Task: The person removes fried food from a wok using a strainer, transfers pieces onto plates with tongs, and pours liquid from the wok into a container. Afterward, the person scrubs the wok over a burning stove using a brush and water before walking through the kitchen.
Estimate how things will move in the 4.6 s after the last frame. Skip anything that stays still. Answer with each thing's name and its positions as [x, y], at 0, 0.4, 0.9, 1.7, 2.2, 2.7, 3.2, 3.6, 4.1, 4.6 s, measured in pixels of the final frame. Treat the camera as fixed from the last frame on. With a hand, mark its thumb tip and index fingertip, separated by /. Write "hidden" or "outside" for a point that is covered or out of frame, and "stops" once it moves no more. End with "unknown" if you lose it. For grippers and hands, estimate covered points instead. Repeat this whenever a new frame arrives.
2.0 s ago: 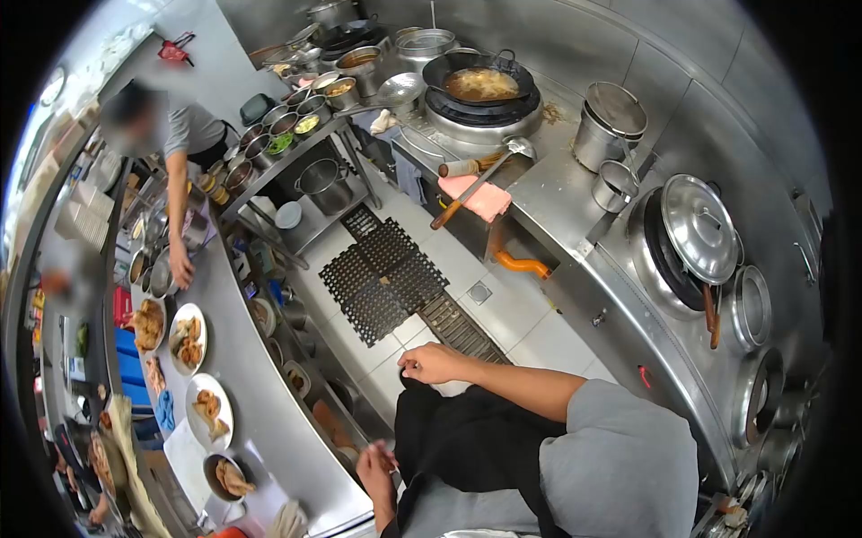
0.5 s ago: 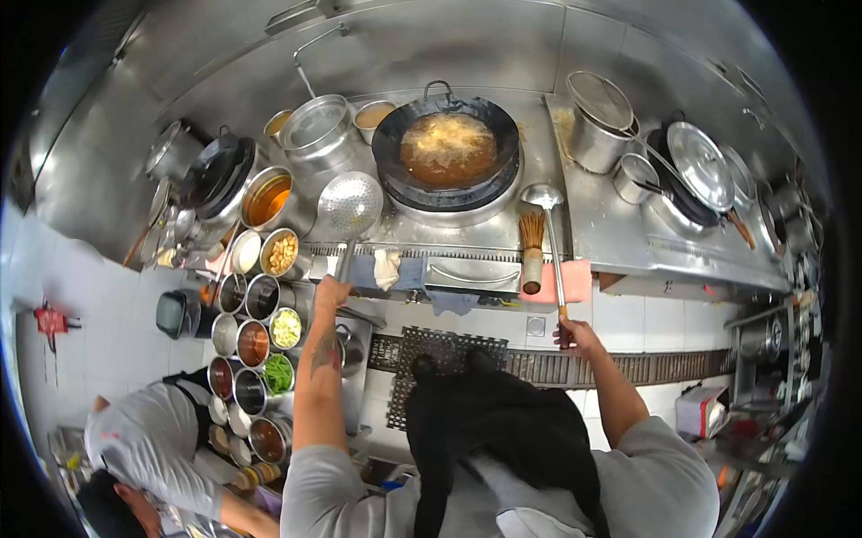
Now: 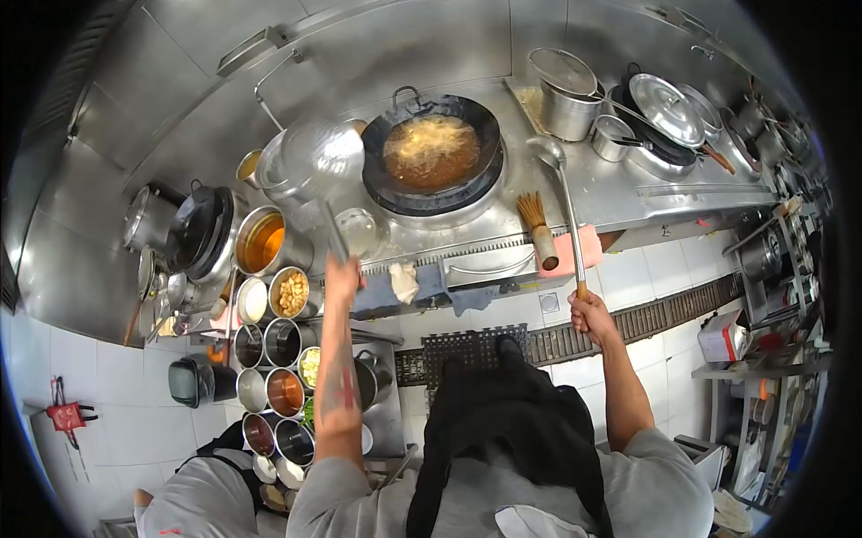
perforated metal strainer: [326, 157] [391, 135] [453, 149] [412, 129] [424, 143] [424, 137] [403, 124] [426, 120] [432, 108] [439, 93]
long metal ladle with wooden grip: [567, 208] [592, 207] [551, 150] [468, 155] [443, 155] [425, 168] [427, 138] [468, 147] [484, 183] [499, 222]
batch of golden fried pieces: [430, 141] [430, 141] [466, 142] [415, 128] [428, 143] [423, 130] [406, 120] [428, 122] [435, 129] [447, 142]
left hand: [354, 258]/[350, 259] [400, 172]/[399, 174] [444, 170]/[440, 170] [391, 180]/[392, 186] [398, 185]/[401, 192] [391, 184]/[391, 192] [353, 169]/[362, 177] [371, 167]/[388, 175] unknown
right hand: [573, 295]/[576, 300] [582, 303]/[584, 304] [563, 245]/[567, 247] [492, 245]/[504, 248] [480, 225]/[490, 220] [457, 192]/[452, 204] [460, 208]/[470, 200] [493, 229]/[504, 210] unknown

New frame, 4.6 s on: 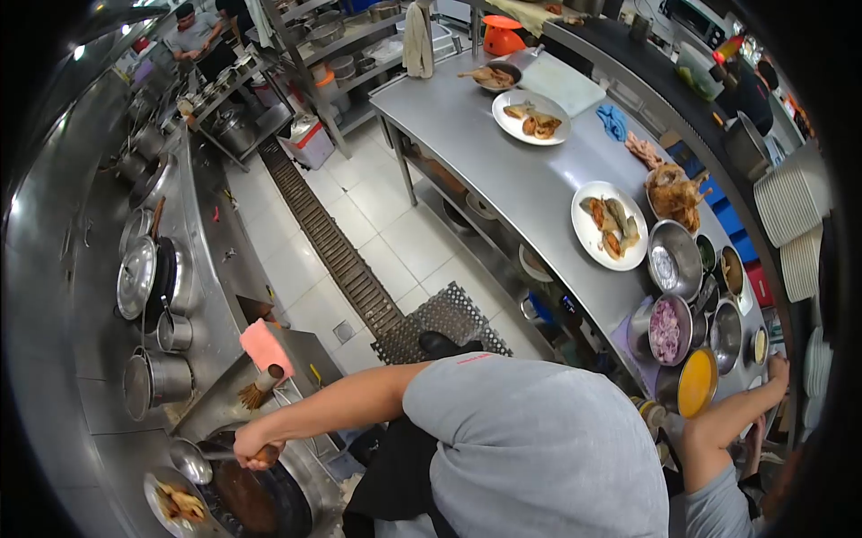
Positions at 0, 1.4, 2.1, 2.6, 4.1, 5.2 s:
perforated metal strainer: [175, 503] [519, 68] [173, 313] outside hidden hidden
long metal ladle with wooden grip: [215, 456] [598, 127] [267, 238] [245, 384] hidden hidden
batch of golden fried pieces: [181, 503] [533, 118] stops
left hand: outside/[252, 532] [498, 128]/[489, 128] [268, 386]/[269, 376] [368, 535]/[372, 534] [568, 251]/[559, 248] [443, 170]/[445, 174]
right hand: [243, 464]/[247, 466] [599, 182]/[603, 180] [369, 253]/[346, 264] [285, 348]/[270, 347] unknown

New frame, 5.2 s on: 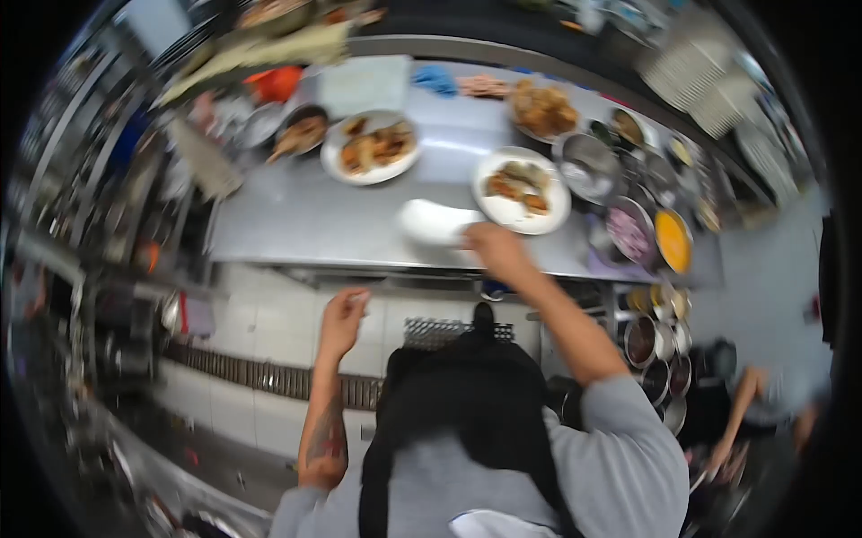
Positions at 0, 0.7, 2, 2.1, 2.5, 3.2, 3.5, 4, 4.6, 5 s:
small square white dish: [438, 223] [395, 215] [395, 215] [395, 215] [395, 215] [364, 218] [369, 227] [369, 321] [327, 268] [335, 270]
metal tongs: hidden hidden [383, 122] [382, 119] [402, 181] [361, 153] [384, 207] [467, 320] [356, 389] [365, 308]
orange-brown fried fish piece: hidden [395, 141] [395, 141] [393, 142] [389, 211] [376, 227] [376, 238] [371, 324] [329, 262] [339, 261]
orange-brown fried fish piece: hidden [348, 159] [348, 159] [348, 159] [348, 159] [350, 167] [369, 225] [373, 328] [330, 266] [339, 266]
left hand: [365, 297]/[367, 294] [390, 282]/[393, 290] [324, 241]/[328, 246] [323, 244]/[328, 248] [333, 237]/[337, 241] [338, 238]/[343, 234] [339, 243]/[347, 241] [341, 315]/[349, 318] [313, 281]/[319, 281] [319, 280]/[324, 281]
right hand: [471, 245]/[469, 240] [632, 174]/[640, 168] [399, 124]/[408, 119] [403, 121]/[411, 116] [427, 180]/[431, 173] [381, 166]/[391, 160] [412, 216]/[421, 208] [437, 347]/[456, 351] [338, 398]/[343, 403] [342, 312]/[343, 318]

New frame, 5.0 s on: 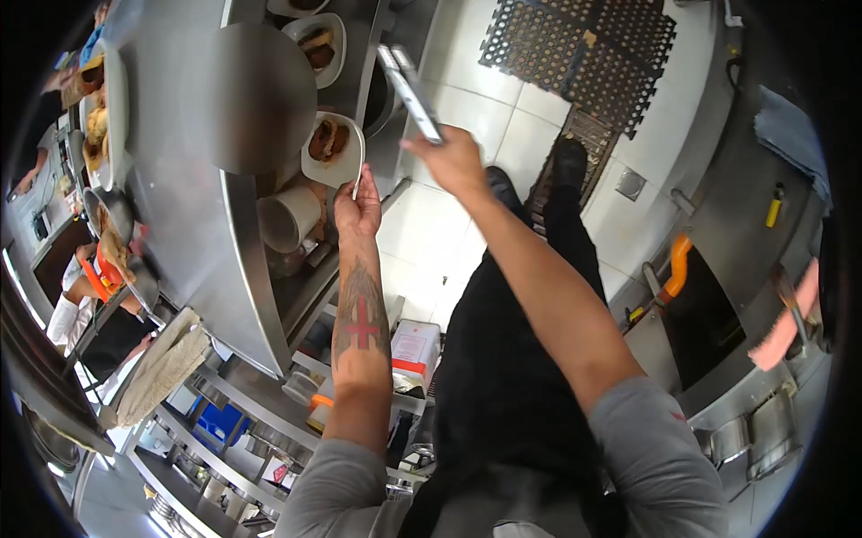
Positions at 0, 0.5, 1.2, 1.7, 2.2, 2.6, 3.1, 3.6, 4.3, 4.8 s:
small square white dish: [333, 148] [287, 144] [287, 144] [287, 144] hidden hidden hidden hidden hidden hidden
metal tongs: [411, 94] [372, 114] [336, 127] [493, 135] [608, 161] outside hidden hidden hidden hidden
round white plate: [102, 118] [102, 118] [102, 118] [102, 118] [102, 118] [102, 118] [102, 118] [102, 118] [81, 110] hidden
batch of golden fried pieces: [96, 121] [96, 121] [96, 121] [96, 121] [96, 121] [96, 121] [96, 121] [96, 121] [79, 107] hidden
left hand: [353, 180]/[358, 171] [281, 156]/[257, 163] [259, 173]/[253, 179] [323, 89]/[343, 76] [575, 284]/[576, 264] [339, 238]/[417, 165] unknown
right hand: [408, 146]/[425, 148] [367, 155]/[375, 162] [327, 161]/[337, 160] [482, 173]/[488, 170] [635, 272]/[629, 278] [767, 135]/[702, 171] unknown

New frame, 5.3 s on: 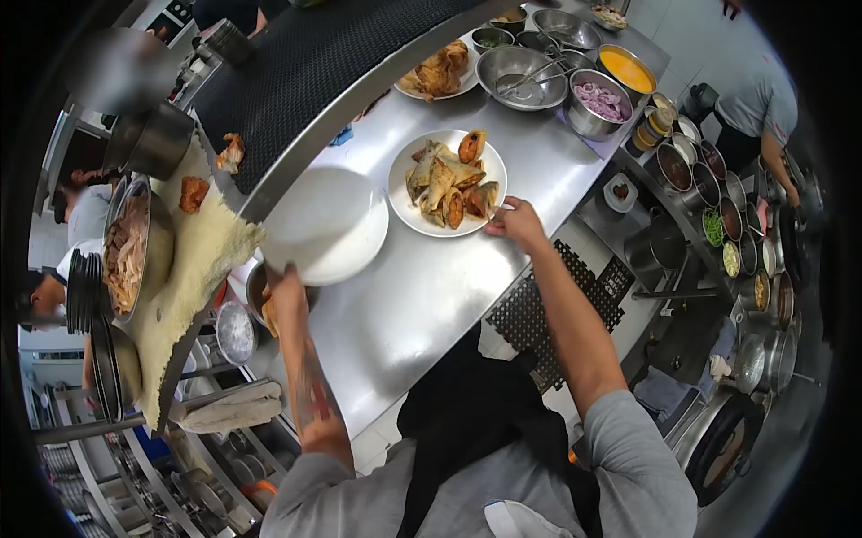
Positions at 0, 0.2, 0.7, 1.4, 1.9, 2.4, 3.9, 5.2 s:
long metal ladle with wooden grip: [634, 481] [634, 481] [634, 481] [634, 481] [634, 481] [634, 481] [634, 481] [680, 531]
round white plate: [325, 226] [352, 282] [503, 211] [393, 262] hidden hidden hidden hidden
round white plate: [447, 183] [424, 166] [397, 134] [397, 134] hidden hidden hidden hidden
batch of golden fried pieces: [448, 180] [429, 166] [402, 135] [402, 135] hidden hidden hidden hidden
left hand: [292, 263]/[277, 244] [318, 322]/[306, 299] [468, 241]/[460, 218] [444, 288]/[466, 292] [574, 305]/[567, 303] [591, 385]/[586, 379] [629, 356]/[614, 349] [630, 429]/[630, 434]
right hand: [495, 209]/[499, 201] [465, 196]/[467, 187] [620, 303]/[617, 292] [634, 382]/[632, 370] [577, 443]/[576, 439] [408, 439]/[406, 432] [507, 472]/[505, 467] [684, 510]/[679, 510]

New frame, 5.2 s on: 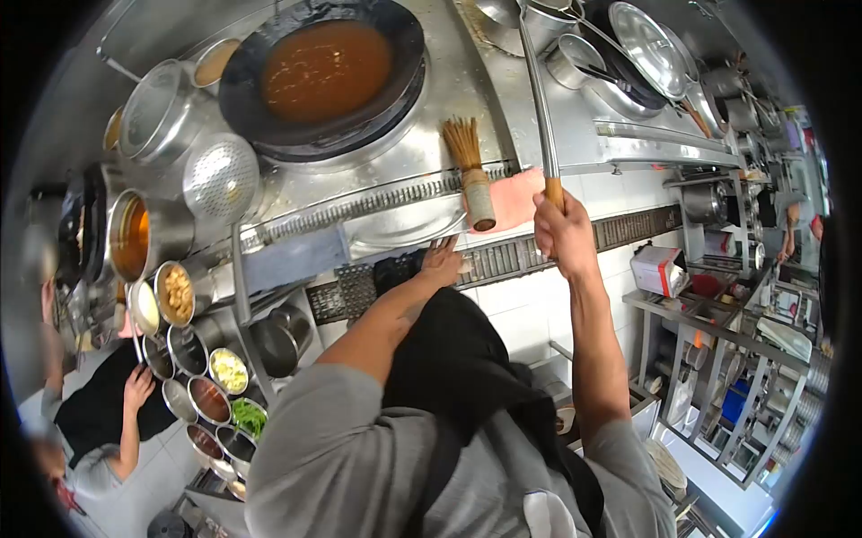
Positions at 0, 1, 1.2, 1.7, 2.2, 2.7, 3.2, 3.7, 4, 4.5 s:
long metal ladle with wooden grip: [539, 101] outside outside outside outside outside hidden [790, 262] [767, 265] [738, 256]
black two-handled wok: [325, 73] [325, 73] [325, 73] [325, 73] [316, 70] [343, 3] [657, 47] [736, 220] [721, 239] [702, 230]
small off-white cloth: hidden [329, 149] [331, 147] [314, 173] [321, 145] [282, 97] [642, 103] [720, 239] [707, 247] [696, 228]
left hand: [461, 272]/[459, 255] [316, 132]/[329, 127] [319, 129]/[334, 125] [300, 151]/[321, 146] [321, 128]/[320, 127] [285, 72]/[290, 77] [648, 76]/[654, 94] [728, 232]/[725, 237] [714, 245]/[711, 247] [698, 227]/[697, 228]
right hand: [538, 197]/[544, 206] outside outside outside outside outside [802, 180]/[800, 190] [782, 297]/[777, 306] [760, 290]/[756, 293] [736, 267]/[734, 270]

